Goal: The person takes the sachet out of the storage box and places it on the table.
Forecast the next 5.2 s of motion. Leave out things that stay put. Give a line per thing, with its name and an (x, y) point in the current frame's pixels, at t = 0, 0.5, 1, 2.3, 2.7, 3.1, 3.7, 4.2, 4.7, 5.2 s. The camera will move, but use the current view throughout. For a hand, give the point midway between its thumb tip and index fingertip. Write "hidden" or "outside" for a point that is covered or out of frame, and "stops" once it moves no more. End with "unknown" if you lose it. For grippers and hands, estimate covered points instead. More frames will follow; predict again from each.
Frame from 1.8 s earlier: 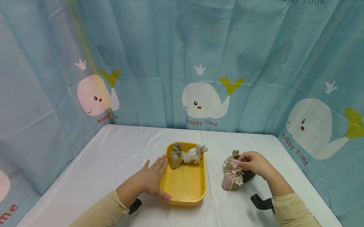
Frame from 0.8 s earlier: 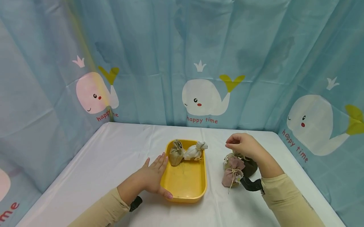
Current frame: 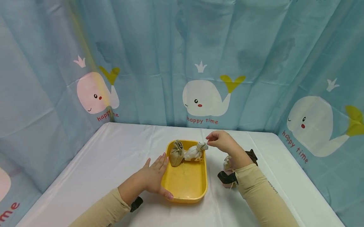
white cloth sachet: (194, 153) (194, 153) (194, 153) (197, 150) (206, 148) (219, 147) (239, 153) (254, 159) (263, 167) (265, 174)
right hand: (203, 143) (199, 146) (200, 150) (201, 143) (211, 140) (226, 139) (247, 143) (263, 150) (272, 157) (273, 166)

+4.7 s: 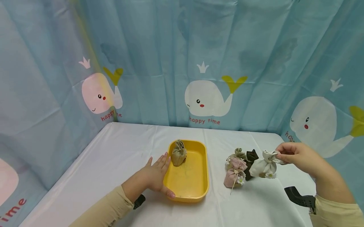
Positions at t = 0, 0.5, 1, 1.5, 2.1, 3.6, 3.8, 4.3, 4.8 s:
white cloth sachet: (264, 166) (266, 174) (260, 183) (255, 181) (255, 180) (253, 176) stops
right hand: (274, 157) (275, 166) (266, 175) (259, 172) (260, 166) (232, 138) (222, 139) (199, 140) (186, 142)

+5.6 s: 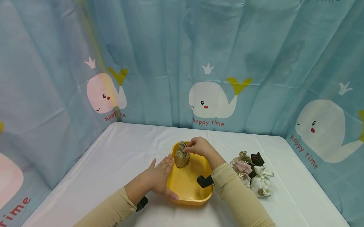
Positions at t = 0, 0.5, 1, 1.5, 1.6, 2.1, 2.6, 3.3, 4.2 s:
khaki cloth sachet: (182, 156) (182, 156) (182, 156) (188, 157) (189, 157) (193, 152) (199, 149) (217, 148) (225, 162)
right hand: (183, 151) (183, 152) (186, 150) (188, 150) (189, 150) (195, 145) (201, 141) (221, 141) (227, 154)

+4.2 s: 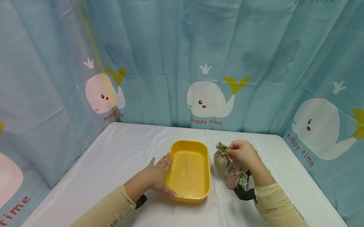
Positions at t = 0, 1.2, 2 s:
khaki cloth sachet: (222, 160) (224, 168) (223, 168)
right hand: (225, 153) (231, 162) (228, 158)

